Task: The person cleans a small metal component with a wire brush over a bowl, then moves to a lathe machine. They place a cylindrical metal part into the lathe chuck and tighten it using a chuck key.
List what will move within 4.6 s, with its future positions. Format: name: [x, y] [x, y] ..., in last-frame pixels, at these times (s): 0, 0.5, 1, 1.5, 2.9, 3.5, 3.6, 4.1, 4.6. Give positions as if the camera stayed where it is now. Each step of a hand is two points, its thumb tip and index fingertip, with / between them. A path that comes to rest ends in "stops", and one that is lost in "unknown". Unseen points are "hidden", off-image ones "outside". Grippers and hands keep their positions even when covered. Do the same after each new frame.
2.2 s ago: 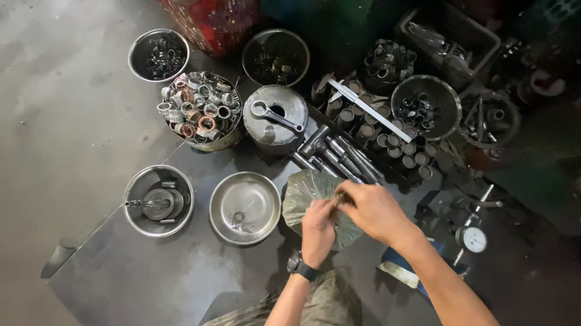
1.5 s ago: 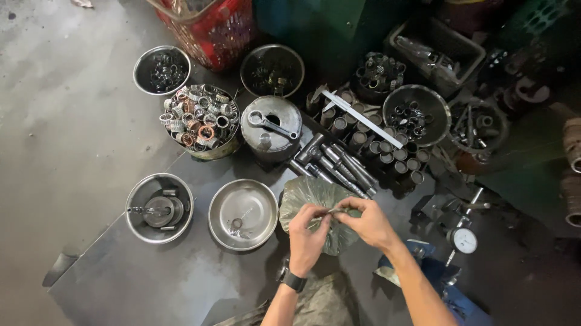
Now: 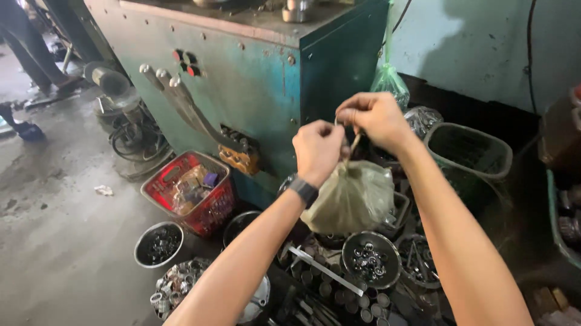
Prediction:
knotted olive plastic bag: [350, 197] [322, 156] [321, 143] [315, 127] hidden hidden hidden hidden hidden
left hand: [340, 125]/[343, 135] [303, 69]/[302, 73] [292, 61]/[287, 64] [279, 120]/[269, 112] [225, 257]/[224, 249] [224, 256]/[224, 252] [221, 250]/[220, 246] [216, 259]/[221, 255] [220, 263]/[224, 258]
right hand: [342, 115]/[339, 113] [324, 62]/[323, 65] [306, 48]/[309, 47] [331, 85]/[347, 73] [242, 260]/[244, 254] [239, 267]/[235, 260] [235, 265]/[226, 258] [238, 266]/[238, 264] [227, 257]/[230, 253]

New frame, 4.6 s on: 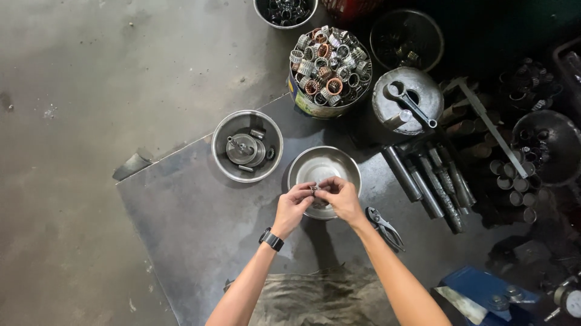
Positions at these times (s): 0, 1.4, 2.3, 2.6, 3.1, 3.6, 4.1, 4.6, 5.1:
small metal bearing cage: [314, 189] [317, 195] [305, 195] [312, 196] [305, 193] [307, 198] [311, 199] [302, 197] [308, 201]
left hand: [311, 199]/[316, 193] [312, 205]/[317, 198] [304, 203]/[307, 199] [308, 206]/[311, 201] [303, 200]/[307, 195] [306, 204]/[309, 197] [310, 208]/[312, 202] [303, 203]/[305, 196] [307, 210]/[309, 204]
right hand: [318, 192]/[320, 186] [319, 199]/[321, 201] [320, 198]/[317, 193] [315, 201]/[317, 195] [320, 214]/[324, 209] [319, 201]/[318, 198] [314, 201]/[317, 200] [316, 212]/[320, 205] [311, 201]/[312, 197]

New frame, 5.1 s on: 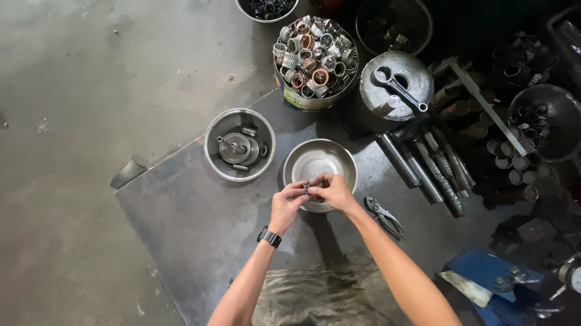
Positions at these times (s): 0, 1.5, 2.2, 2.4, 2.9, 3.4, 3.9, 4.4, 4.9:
small metal bearing cage: [307, 188] [300, 187] [298, 183] [296, 185] [296, 190] stops
metal pliers: [384, 217] hidden [385, 182] [318, 191] [310, 196] stops
left hand: [307, 198]/[308, 191] [299, 197]/[302, 189] [291, 182]/[298, 183] [290, 184]/[296, 181] [292, 189]/[296, 184] [291, 188]/[295, 185] [291, 190]/[293, 186] [289, 188]/[291, 187] [294, 186]/[295, 189]
right hand: [310, 189]/[311, 184] [323, 184]/[325, 183] [371, 173]/[370, 191] [321, 192]/[327, 193] [314, 201]/[316, 195] [313, 202]/[320, 206] stops

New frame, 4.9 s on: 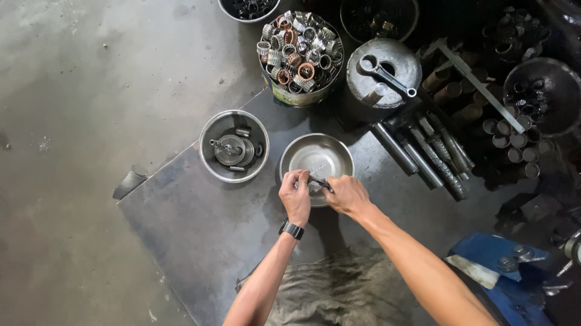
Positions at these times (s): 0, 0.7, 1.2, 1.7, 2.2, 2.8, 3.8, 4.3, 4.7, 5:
small metal bearing cage: [308, 177] [303, 173] [296, 171] [299, 174] [299, 175] [300, 175] [306, 177] [308, 178] [310, 178] [314, 178]
metal pliers: [323, 184] [323, 186] [382, 191] stops
left hand: [306, 172]/[307, 175] [301, 167]/[304, 170] [297, 172]/[298, 172] [295, 177]/[301, 171] [297, 179]/[299, 170] [296, 179]/[300, 171] [303, 181]/[308, 175] [306, 182]/[310, 175] [308, 183]/[312, 177] [313, 185]/[316, 178]
right hand: [323, 188]/[331, 188] [322, 182]/[330, 177] [335, 184]/[331, 172] [322, 187]/[321, 184] [319, 188]/[322, 185] [316, 181]/[317, 179] [329, 190]/[330, 185] [333, 195]/[337, 187] [329, 181]/[331, 176] [319, 179]/[318, 175]

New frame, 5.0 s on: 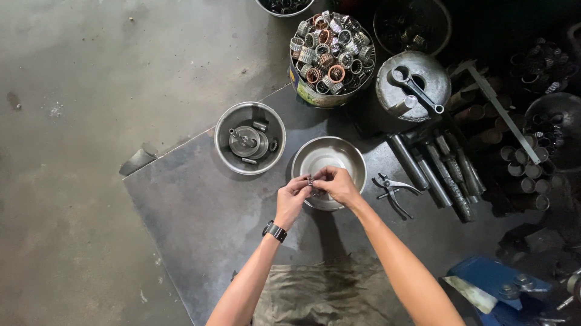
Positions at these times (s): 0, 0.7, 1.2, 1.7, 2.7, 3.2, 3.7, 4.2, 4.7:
small metal bearing cage: [310, 181] [306, 177] [303, 180] [307, 180] [303, 184] [295, 183] stops
left hand: [308, 187]/[312, 181] [303, 183]/[307, 177] [303, 185]/[306, 180] [307, 188]/[309, 182] [304, 192]/[304, 186] [293, 184]/[297, 181] [298, 190]/[299, 182] [298, 188]/[300, 183] [294, 186]/[297, 181]
right hand: [315, 182]/[314, 178] [321, 193]/[323, 189] [318, 185]/[320, 180] [310, 180]/[311, 177] [307, 184]/[306, 182] [311, 196]/[313, 192] [313, 184]/[312, 182] [309, 182]/[308, 181] [317, 202]/[323, 200]

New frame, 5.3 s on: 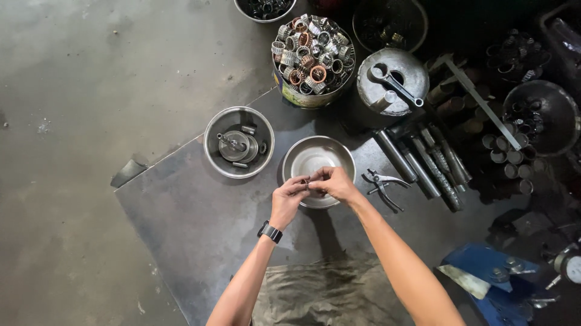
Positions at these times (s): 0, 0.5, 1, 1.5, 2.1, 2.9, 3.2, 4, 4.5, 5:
small metal bearing cage: [308, 184] [301, 176] [308, 178] [307, 181] [305, 173] [302, 171] [302, 173] [300, 173] [305, 177] [308, 179]
metal pliers: [382, 187] [378, 184] [335, 189] [322, 186] [315, 188] [312, 184] [311, 189] [311, 187] [320, 190] [322, 189]
left hand: [307, 193]/[308, 183] [298, 179]/[303, 174] [302, 177]/[308, 175] [303, 180]/[307, 174] [303, 173]/[306, 170] [299, 170]/[301, 167] [300, 173]/[301, 171] [299, 171]/[299, 171] [306, 174]/[306, 177] [308, 175]/[308, 179]
right hand: [312, 183]/[311, 179] [380, 197]/[387, 183] [338, 195]/[341, 192] [327, 191]/[334, 192] [324, 189]/[329, 191] [323, 185]/[328, 187] [322, 189]/[325, 189] [318, 190]/[326, 188] [322, 193]/[330, 191] [332, 191]/[335, 184]

